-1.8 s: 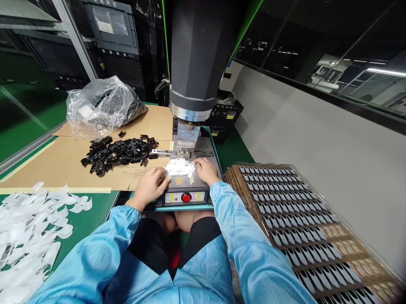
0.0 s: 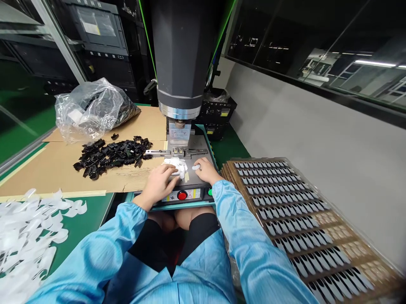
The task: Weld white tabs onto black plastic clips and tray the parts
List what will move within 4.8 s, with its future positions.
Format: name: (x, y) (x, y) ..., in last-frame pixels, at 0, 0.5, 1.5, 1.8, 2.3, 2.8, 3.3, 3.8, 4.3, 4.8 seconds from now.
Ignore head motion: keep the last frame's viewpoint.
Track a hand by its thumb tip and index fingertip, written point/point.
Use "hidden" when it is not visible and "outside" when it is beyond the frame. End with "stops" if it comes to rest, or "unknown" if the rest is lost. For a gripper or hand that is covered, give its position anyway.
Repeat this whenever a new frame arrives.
white plastic tab: (196, 167) (200, 171) (205, 161) (204, 162) (204, 162) (205, 162) (181, 155) hidden hidden hidden
left hand: (177, 177)/(177, 172) (197, 172)/(196, 165) (199, 184)/(198, 184) (199, 184)/(201, 183) (200, 185)/(200, 185) (179, 168)/(178, 168) (175, 153)/(178, 154) (179, 157)/(181, 153) (143, 163)/(140, 162) (139, 160)/(141, 153)
right hand: (198, 171)/(194, 166) (204, 162)/(202, 163) (207, 162)/(206, 158) (207, 163)/(205, 159) (207, 162)/(204, 160) (205, 162)/(204, 161) (185, 153)/(182, 151) (182, 158)/(180, 149) (159, 160)/(155, 154) (153, 156)/(150, 154)

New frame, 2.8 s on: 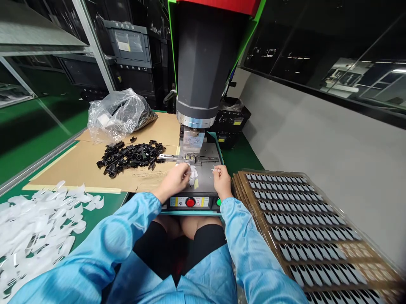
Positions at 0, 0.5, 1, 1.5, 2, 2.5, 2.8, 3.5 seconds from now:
white plastic tab: (215, 171) (192, 161) hidden hidden hidden hidden hidden hidden
black plastic clip: hidden hidden hidden (154, 163) (151, 162) (153, 167) (152, 168) (182, 156)
black plastic clip: hidden hidden hidden hidden (160, 159) (160, 162) (163, 164) (196, 158)
left hand: (188, 174)/(188, 174) (186, 159)/(189, 160) (189, 164)/(192, 160) (155, 167)/(152, 166) (152, 163)/(154, 157) (151, 171)/(152, 168) (150, 172)/(152, 169) (183, 159)/(183, 157)
right hand: (215, 170)/(214, 169) (195, 160)/(192, 158) (192, 165)/(190, 155) (171, 164)/(167, 159) (164, 160)/(162, 158) (164, 162)/(160, 164) (162, 165)/(164, 160) (196, 159)/(196, 157)

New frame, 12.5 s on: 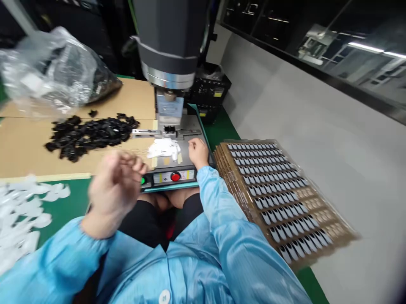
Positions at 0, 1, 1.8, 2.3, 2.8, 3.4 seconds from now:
left hand: (115, 150)/(126, 158) (146, 157)/(151, 164) (161, 156)/(158, 151) (160, 152)/(159, 152) stops
right hand: (192, 144)/(189, 143) (161, 169)/(158, 170) (174, 156)/(180, 153) (180, 152)/(182, 153) (181, 139)/(183, 132) (174, 129)/(176, 127)

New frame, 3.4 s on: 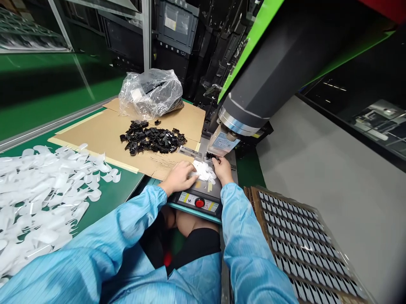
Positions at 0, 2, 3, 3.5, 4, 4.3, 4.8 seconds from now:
black plastic clip: (213, 157) (213, 157) (213, 157) (213, 157) (225, 163) (220, 159) (219, 157)
left hand: (197, 176)/(195, 173) (197, 192)/(197, 169) (198, 195)/(200, 170) (200, 199)/(201, 175) (209, 164)/(209, 151) (214, 159)/(210, 154) (213, 159)/(212, 155)
right hand: (213, 158)/(213, 156) (222, 191)/(224, 182) (224, 190)/(225, 184) (223, 197)/(224, 189) (224, 168)/(226, 162) (215, 161)/(218, 158) (218, 161)/(219, 158)

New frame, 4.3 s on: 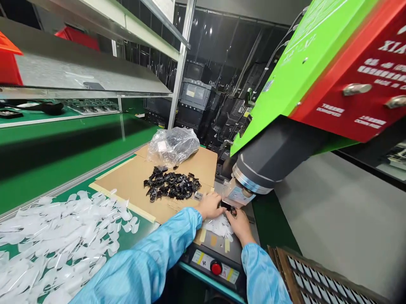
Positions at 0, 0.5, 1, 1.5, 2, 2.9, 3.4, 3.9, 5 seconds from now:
white plastic tab: hidden hidden (231, 289) outside outside outside hidden hidden hidden
black plastic clip: (223, 204) (222, 208) (227, 289) outside outside outside outside hidden hidden
black plastic clip: (233, 211) (232, 212) outside outside outside outside outside outside outside
left hand: (226, 210)/(221, 204) (225, 212)/(224, 206) (228, 302)/(223, 279) outside/(223, 298) (220, 298)/(228, 294) outside outside outside outside
right hand: (227, 212)/(230, 208) (231, 215)/(231, 209) (232, 300)/(236, 280) outside/(236, 299) outside/(241, 294) outside outside outside outside

